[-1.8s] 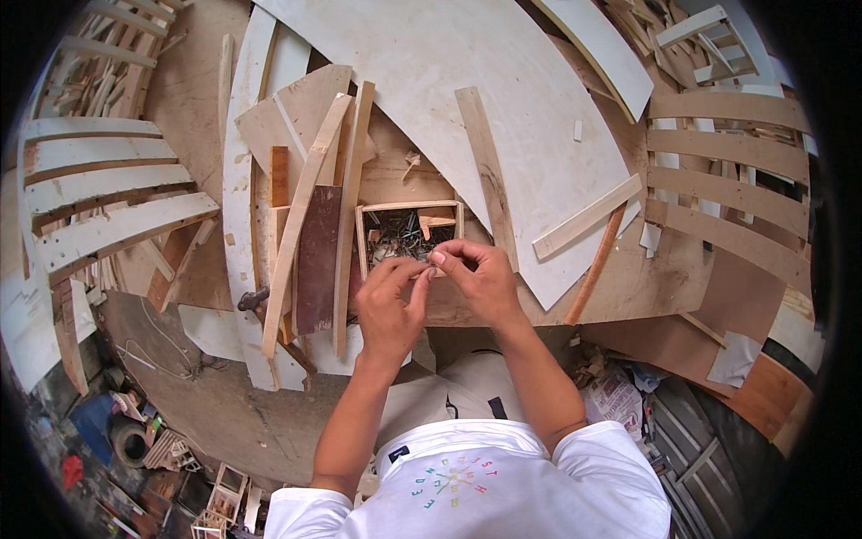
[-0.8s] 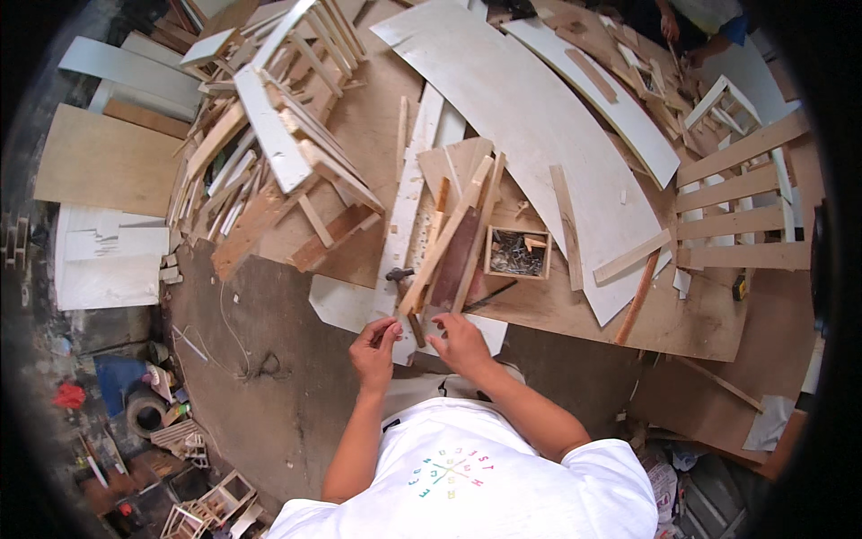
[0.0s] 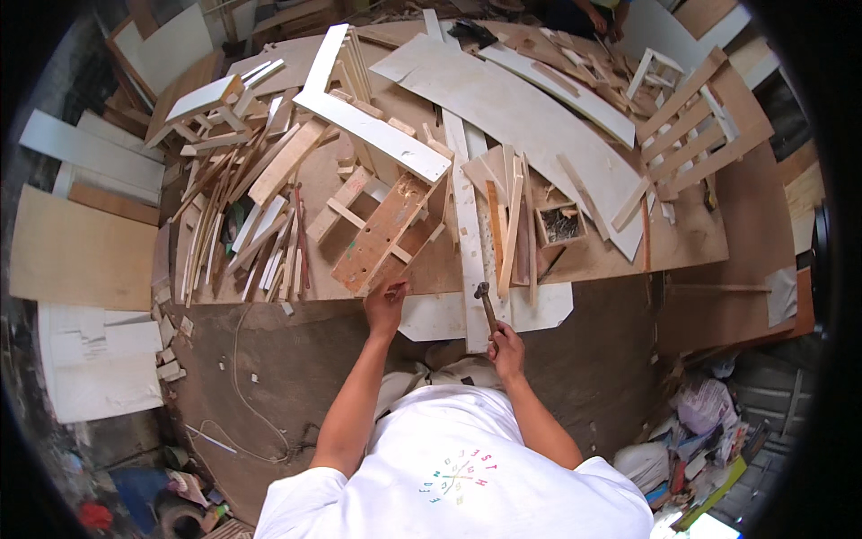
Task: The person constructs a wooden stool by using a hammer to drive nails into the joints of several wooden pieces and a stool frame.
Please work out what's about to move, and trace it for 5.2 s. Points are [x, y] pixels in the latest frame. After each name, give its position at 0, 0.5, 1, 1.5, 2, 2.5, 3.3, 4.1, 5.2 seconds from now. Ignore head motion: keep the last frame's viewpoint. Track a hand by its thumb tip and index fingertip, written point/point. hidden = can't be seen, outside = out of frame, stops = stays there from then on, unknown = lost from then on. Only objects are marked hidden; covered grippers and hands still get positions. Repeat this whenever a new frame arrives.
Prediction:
hammer with wooden handle: [489, 313] [473, 334] [472, 348] [471, 349] [443, 275] [426, 248] [429, 244] [431, 244] [445, 256]
left hand: [407, 287]/[403, 280] [405, 270]/[399, 269] [405, 266]/[401, 262] [405, 266]/[404, 264] [401, 268]/[398, 264] [401, 269]/[392, 269] [400, 270]/[404, 257] [400, 258]/[407, 254] [409, 261]/[410, 255]
right hand: [495, 333]/[491, 323] [473, 362]/[472, 353] [469, 374]/[467, 366] [470, 376]/[471, 368] [424, 297]/[436, 303] [413, 266]/[421, 269] [412, 264]/[420, 264] [416, 264]/[421, 267] [411, 262]/[421, 271]

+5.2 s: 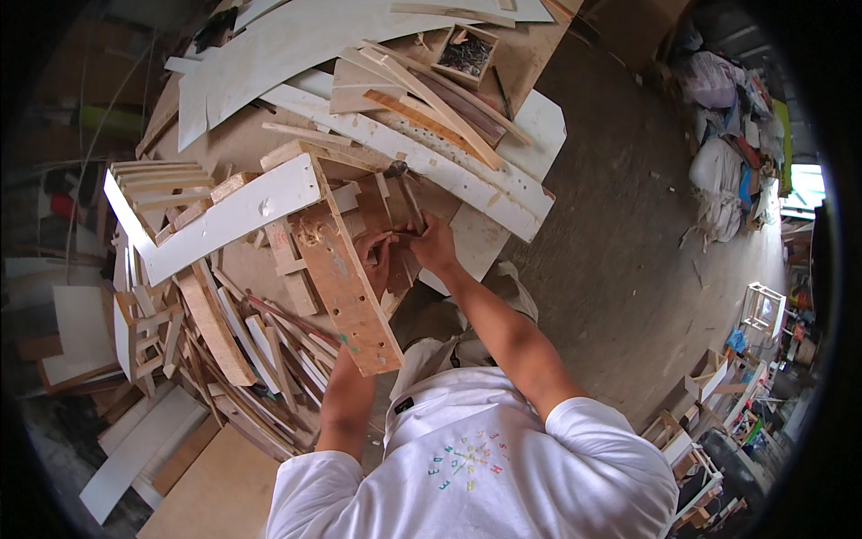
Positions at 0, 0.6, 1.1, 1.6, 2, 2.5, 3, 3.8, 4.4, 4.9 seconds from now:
hammer with wooden handle: [409, 197] [426, 207] [416, 212] [414, 211] [415, 210] [407, 217] [413, 252] [410, 250] [414, 246] [413, 253]
right hand: [392, 235]/[409, 231] [414, 239]/[426, 247] [410, 241]/[416, 239] [411, 241]/[419, 243] [413, 241]/[421, 238] [408, 244]/[416, 239] [432, 274]/[433, 254] [428, 271]/[424, 246] [431, 268]/[427, 243] [433, 275]/[425, 244]

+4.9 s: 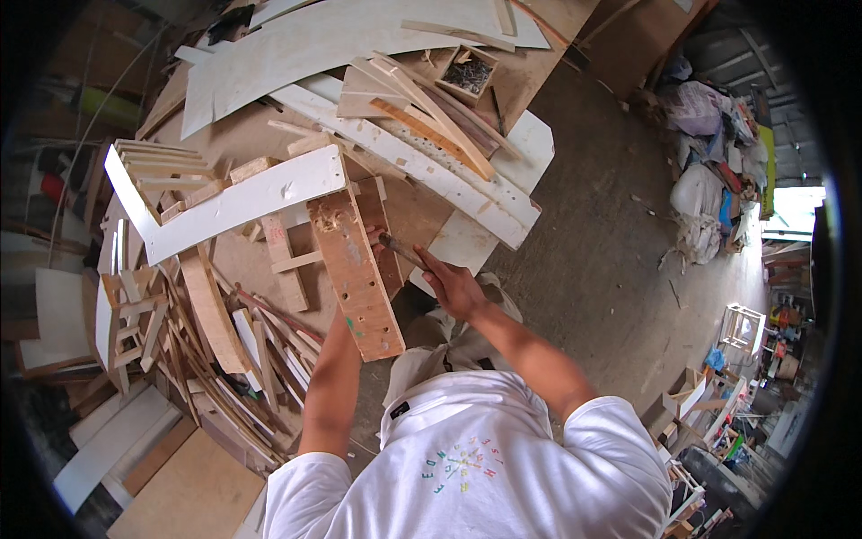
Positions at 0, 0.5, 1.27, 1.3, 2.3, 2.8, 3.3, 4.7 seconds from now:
hammer with wooden handle: [407, 253] [395, 258] [391, 264] [389, 261] [396, 250] [391, 252] [437, 242] [465, 66]
left hand: [382, 245]/[370, 227] [377, 244]/[367, 226] [377, 246]/[365, 221] [377, 245]/[364, 218] [365, 242]/[341, 211] [358, 239]/[350, 210] [350, 242]/[343, 215] [472, 100]/[461, 95]
right hand: [425, 275]/[419, 246] [411, 278]/[404, 246] [412, 285]/[405, 255] [412, 287]/[405, 257] [414, 277]/[411, 244] [413, 278]/[407, 244] [445, 270]/[446, 249] [475, 82]/[478, 71]

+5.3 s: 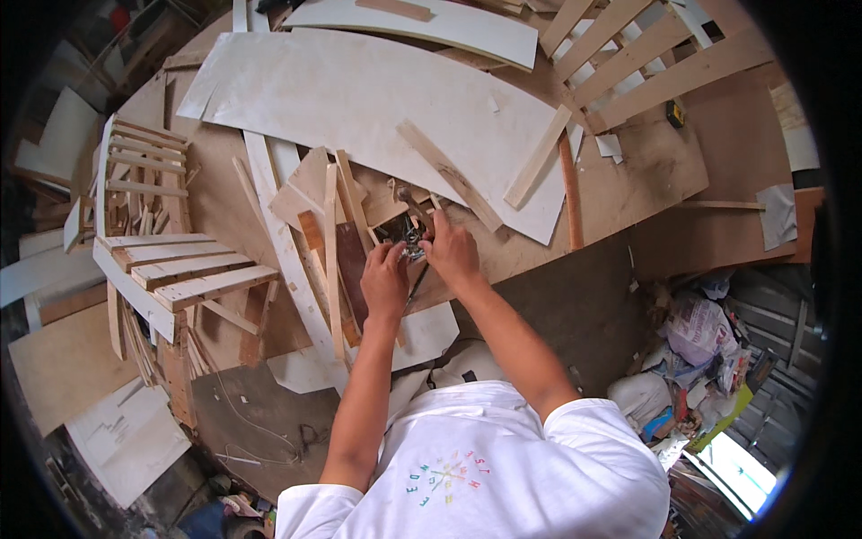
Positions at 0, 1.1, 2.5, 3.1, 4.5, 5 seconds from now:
hammer with wooden handle: [418, 213] [449, 212] [277, 374] hidden [246, 310] [223, 276]
small metal nail: hidden [420, 249] [226, 392] hidden hidden hidden
left hand: [405, 258]/[403, 243] [412, 242]/[415, 239] [226, 393]/[225, 392] [198, 301]/[196, 297] [211, 297]/[207, 294] [212, 291]/[210, 287]
right hand: [424, 242]/[436, 225] [427, 242]/[441, 238] [277, 390]/[289, 387] [279, 330]/[282, 319] [245, 321]/[254, 308] [216, 288]/[227, 288]

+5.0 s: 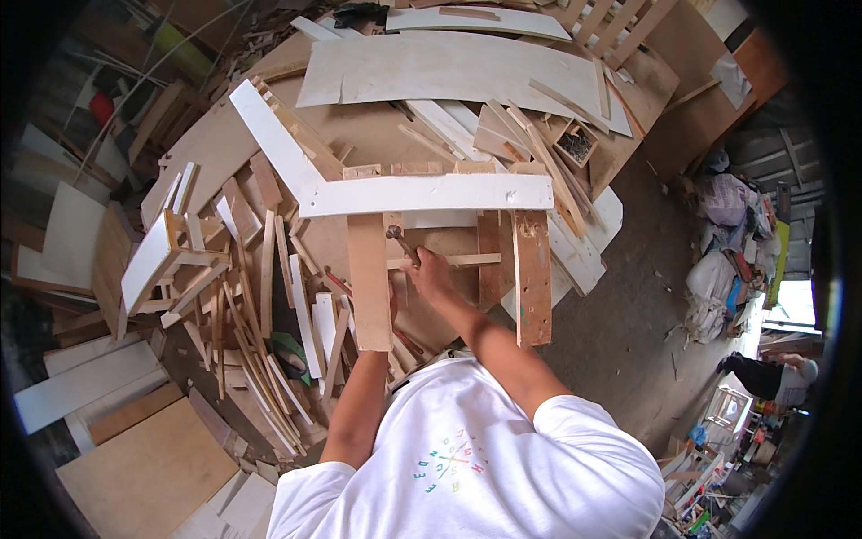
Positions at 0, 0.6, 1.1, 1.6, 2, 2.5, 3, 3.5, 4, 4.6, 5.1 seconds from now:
hammer with wooden handle: [408, 249] [407, 251] [407, 253] [408, 251] [407, 251] [408, 252] [428, 271] [418, 259] [419, 260] [423, 239] [417, 239]
left hand: [385, 280]/[382, 276] [384, 265]/[382, 261] [381, 271]/[379, 267] [381, 274]/[379, 269] [383, 266]/[380, 263] [392, 264]/[384, 255] [398, 264]/[391, 259] [401, 264]/[392, 257] [403, 266]/[393, 262] [399, 265]/[390, 262] [398, 259]/[397, 253]
right hand: [402, 265]/[416, 261] [404, 264]/[418, 261] [402, 266]/[417, 261] [402, 265]/[417, 261] [402, 265]/[417, 263] [406, 265]/[418, 261] [414, 272]/[420, 258] [440, 274]/[430, 272] [436, 279]/[429, 279] [429, 261]/[432, 253] [417, 259]/[424, 253]

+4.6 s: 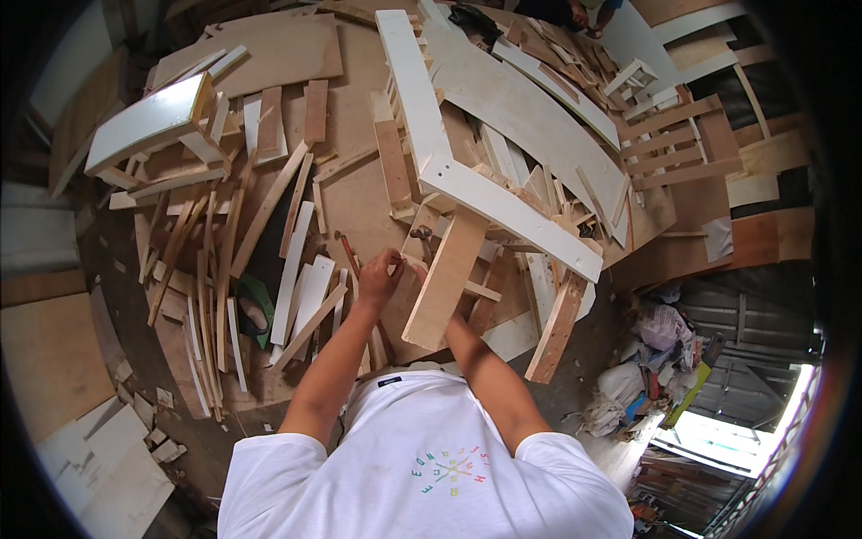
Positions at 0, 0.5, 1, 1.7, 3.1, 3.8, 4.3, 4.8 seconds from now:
hammer with wooden handle: [427, 248] [423, 246] [422, 274] [418, 278] [429, 263] [422, 262] [416, 261] [424, 261]
left hand: [402, 263]/[397, 257] [400, 256]/[400, 250] [402, 254]/[401, 251] [404, 258]/[403, 254] [403, 257]/[400, 252] [415, 274]/[409, 278] stops
right hand: [424, 271]/[429, 265] [415, 264]/[422, 261] [434, 301]/[428, 285] [423, 296]/[429, 281] [423, 280]/[427, 278] [419, 267]/[423, 263] [427, 273]/[423, 259] [436, 277]/[426, 252]

